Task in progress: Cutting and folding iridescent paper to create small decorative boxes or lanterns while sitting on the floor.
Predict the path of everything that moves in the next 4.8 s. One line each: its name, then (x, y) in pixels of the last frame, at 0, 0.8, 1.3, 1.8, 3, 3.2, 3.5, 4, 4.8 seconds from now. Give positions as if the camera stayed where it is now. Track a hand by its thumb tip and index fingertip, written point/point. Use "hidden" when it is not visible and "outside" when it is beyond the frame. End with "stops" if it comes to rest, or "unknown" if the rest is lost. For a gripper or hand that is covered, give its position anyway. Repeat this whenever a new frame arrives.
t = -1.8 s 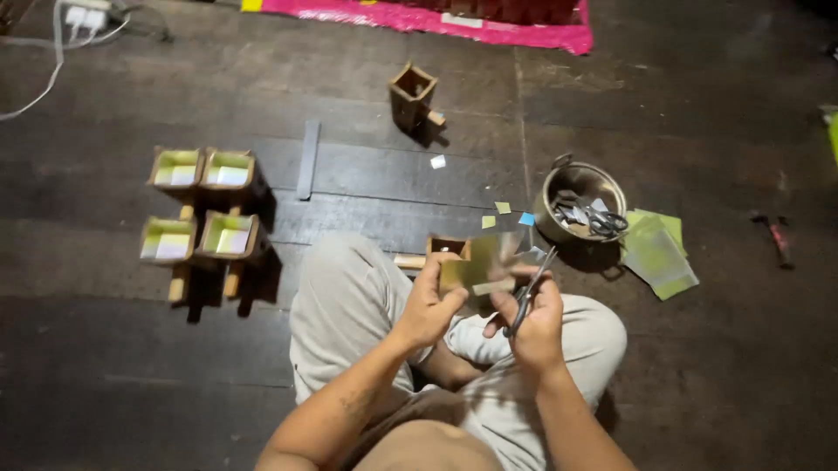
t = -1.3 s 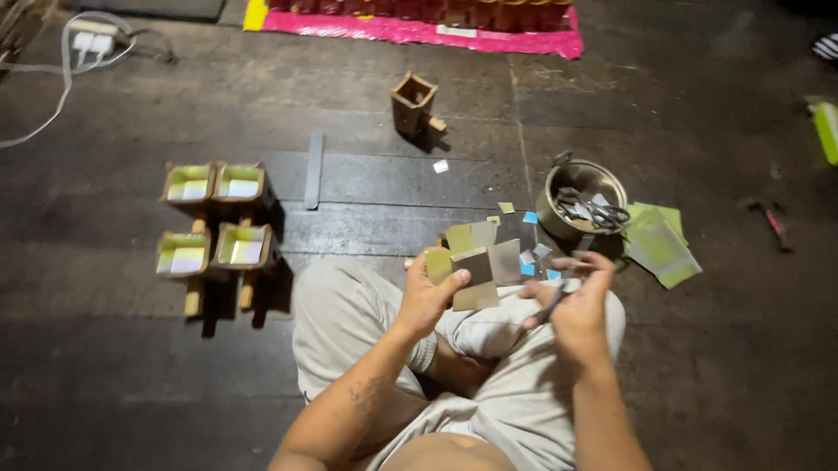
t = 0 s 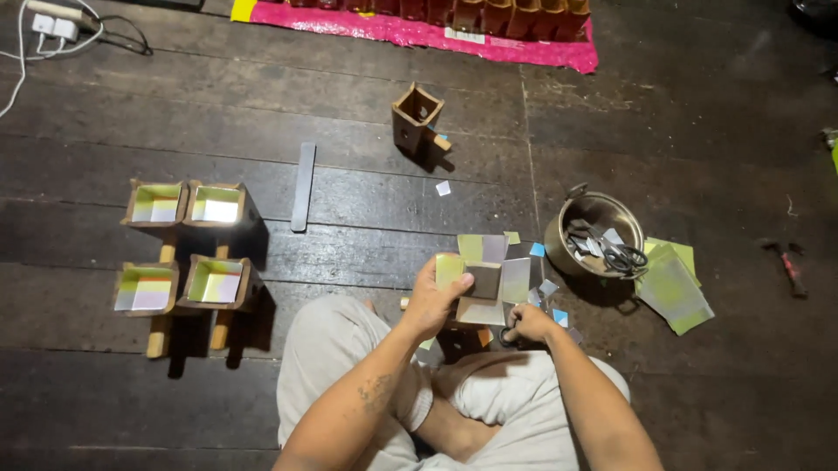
cut and folded iridescent paper liner: (483, 280) (494, 290) (495, 290) (494, 291) (494, 301) (492, 307) (492, 313) (486, 318) (487, 296)
left hand: (476, 277)/(464, 262) (488, 300)/(478, 271) (485, 302)/(479, 274) (485, 301)/(481, 275) (484, 309)/(480, 281) (485, 314)/(483, 283) (483, 315)/(480, 289) (488, 316)/(485, 292) (479, 303)/(464, 269)
right hand: (505, 341)/(510, 327) (492, 308)/(532, 253) (503, 297)/(528, 265) (504, 294)/(526, 267) (504, 305)/(520, 285) (502, 307)/(518, 289) (503, 308)/(519, 289) (504, 314)/(515, 301) (491, 313)/(508, 292)

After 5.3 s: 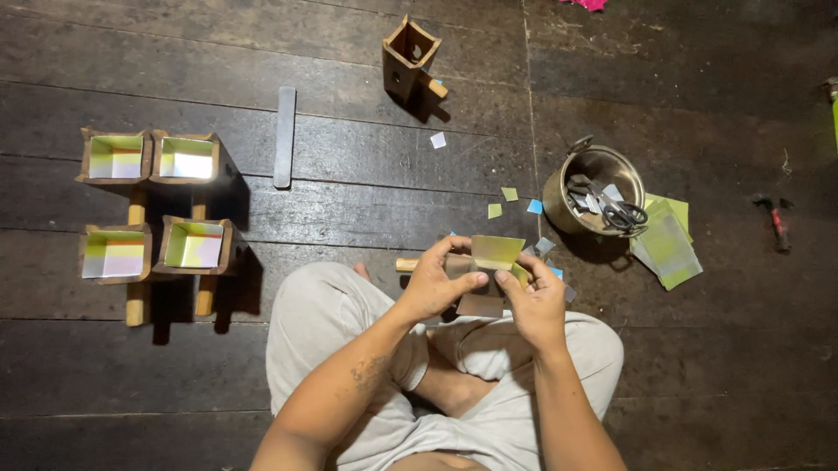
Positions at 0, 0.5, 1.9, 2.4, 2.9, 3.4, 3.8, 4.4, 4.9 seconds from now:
cut and folded iridescent paper liner: (491, 272) (494, 273) (484, 291) (491, 282) stops
left hand: (491, 282)/(480, 249) (491, 282)/(483, 250) (492, 290)/(483, 237) (486, 286)/(466, 210) (492, 296)/(489, 256) (488, 287)/(486, 256) (489, 288)/(485, 257) (489, 285)/(487, 261) (486, 292)/(484, 264)
right hand: (496, 276)/(508, 257) (501, 276)/(512, 260) (495, 291)/(509, 278) (498, 286)/(511, 257) stops

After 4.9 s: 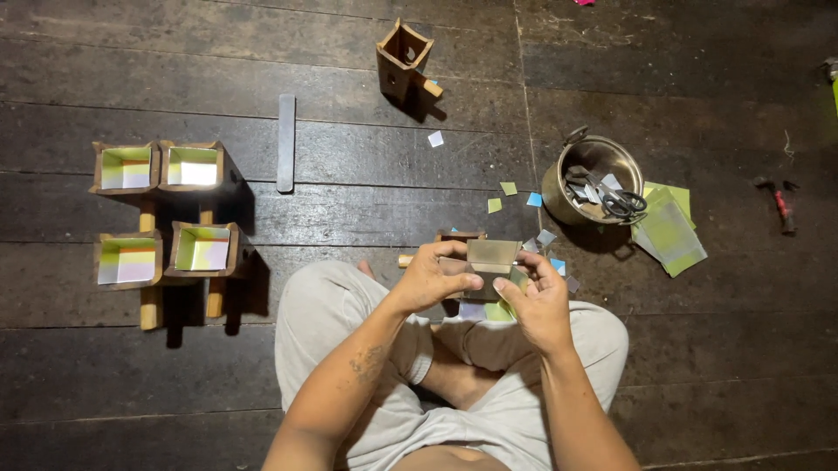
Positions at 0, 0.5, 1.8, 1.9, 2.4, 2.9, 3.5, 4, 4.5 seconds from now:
cut and folded iridescent paper liner: (488, 277) (486, 287) (477, 259) (476, 260) (477, 259) (477, 269) (479, 261) (482, 279) (472, 273)
left hand: (482, 288)/(479, 261) (485, 286)/(482, 265) (469, 267)/(463, 221) (470, 264)/(467, 228) (471, 260)/(473, 236) (474, 266)/(476, 244) (464, 271)/(475, 239) (471, 290)/(488, 249) (458, 259)/(466, 247)
right hand: (492, 284)/(509, 256) (491, 283)/(504, 264) (477, 268)/(492, 248) (483, 266)/(496, 249) (484, 264)/(499, 248) (478, 266)/(493, 241) (486, 268)/(504, 240) (513, 262)/(487, 254) (502, 263)/(511, 256)

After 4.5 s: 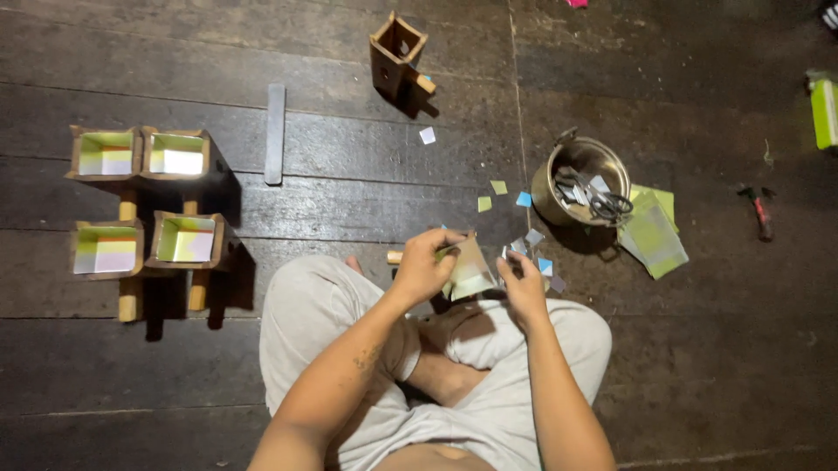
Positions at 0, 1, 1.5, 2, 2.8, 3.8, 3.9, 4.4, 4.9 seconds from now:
wooden box with peg handle: (449, 249) (449, 249) (449, 249) (449, 249) (449, 249) (449, 249) (449, 249) (449, 249) (455, 268)
left hand: (455, 255)/(463, 244) (468, 267)/(464, 230) (454, 265)/(462, 232) (466, 262)/(466, 238) (455, 260)/(455, 225) (488, 289)/(477, 237) (488, 291)/(478, 239) (483, 295)/(475, 252) (485, 309)/(481, 257)
right hand: (497, 260)/(506, 253) (494, 254)/(499, 253) (484, 249)/(482, 248) (487, 248)/(485, 248) (498, 256)/(500, 258) (525, 286)/(526, 279) stops

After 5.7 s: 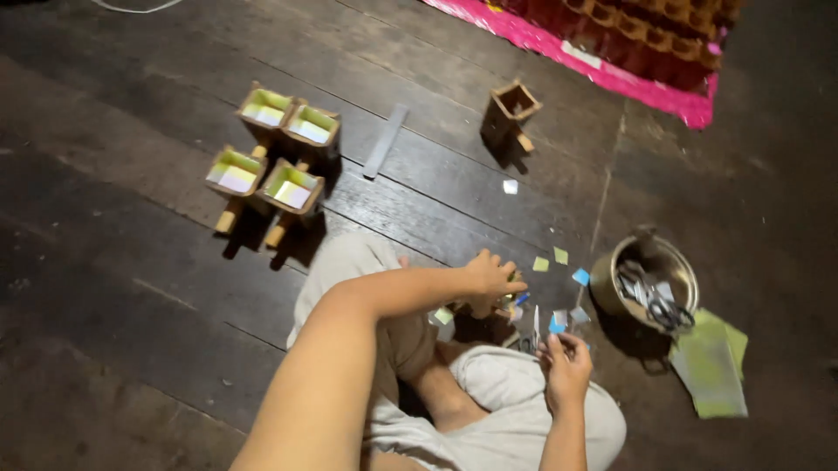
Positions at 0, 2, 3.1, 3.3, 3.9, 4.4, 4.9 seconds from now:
cut and folded iridescent paper liner: (504, 298) hidden hidden hidden (125, 199) stops
wooden box with peg handle: (495, 298) hidden hidden hidden (123, 207) stops
wooden box with peg handle: (509, 116) (509, 116) (484, 123) (484, 133) (493, 266) (490, 264) (480, 253)
square iridescent paper sheet: (711, 370) (711, 370) (707, 361) (726, 371) (598, 311) (497, 301) (463, 279)
blue pencil: (521, 301) (521, 301) (521, 301) (521, 301) (521, 301) (511, 296) (503, 292)
left hand: (482, 304)/(520, 286) (202, 142)/(201, 133) (461, 128)/(453, 124) (456, 140)/(455, 137) (474, 264)/(476, 257) (471, 247)/(474, 246) (444, 263)/(443, 233)
right hand: (554, 339)/(558, 335) (606, 346)/(617, 341) (702, 374)/(720, 386) (725, 391)/(729, 394) (594, 340)/(604, 334) (490, 329)/(498, 323) (516, 298)/(508, 280)

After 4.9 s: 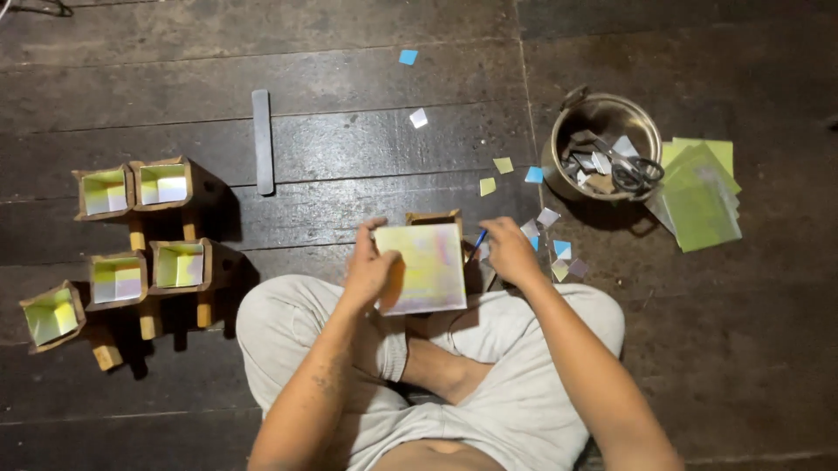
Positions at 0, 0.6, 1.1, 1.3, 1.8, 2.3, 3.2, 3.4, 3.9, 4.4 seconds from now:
blue pencil: (477, 245) (500, 234) (486, 221) (486, 228) (482, 221) (485, 219) (485, 222) (485, 221) (513, 214) (458, 246)
left hand: (397, 255)/(384, 219) (416, 253)/(403, 234) (417, 246)/(407, 230) (415, 248)/(409, 233) stops
right hand: (491, 249)/(476, 232) (530, 237)/(521, 232) (462, 247)/(471, 237) (460, 251)/(469, 243) (462, 247)/(471, 238) (465, 245)/(472, 238) (467, 245)/(472, 240) (466, 244)/(471, 240) (501, 228)/(493, 235) (429, 243)/(436, 241)

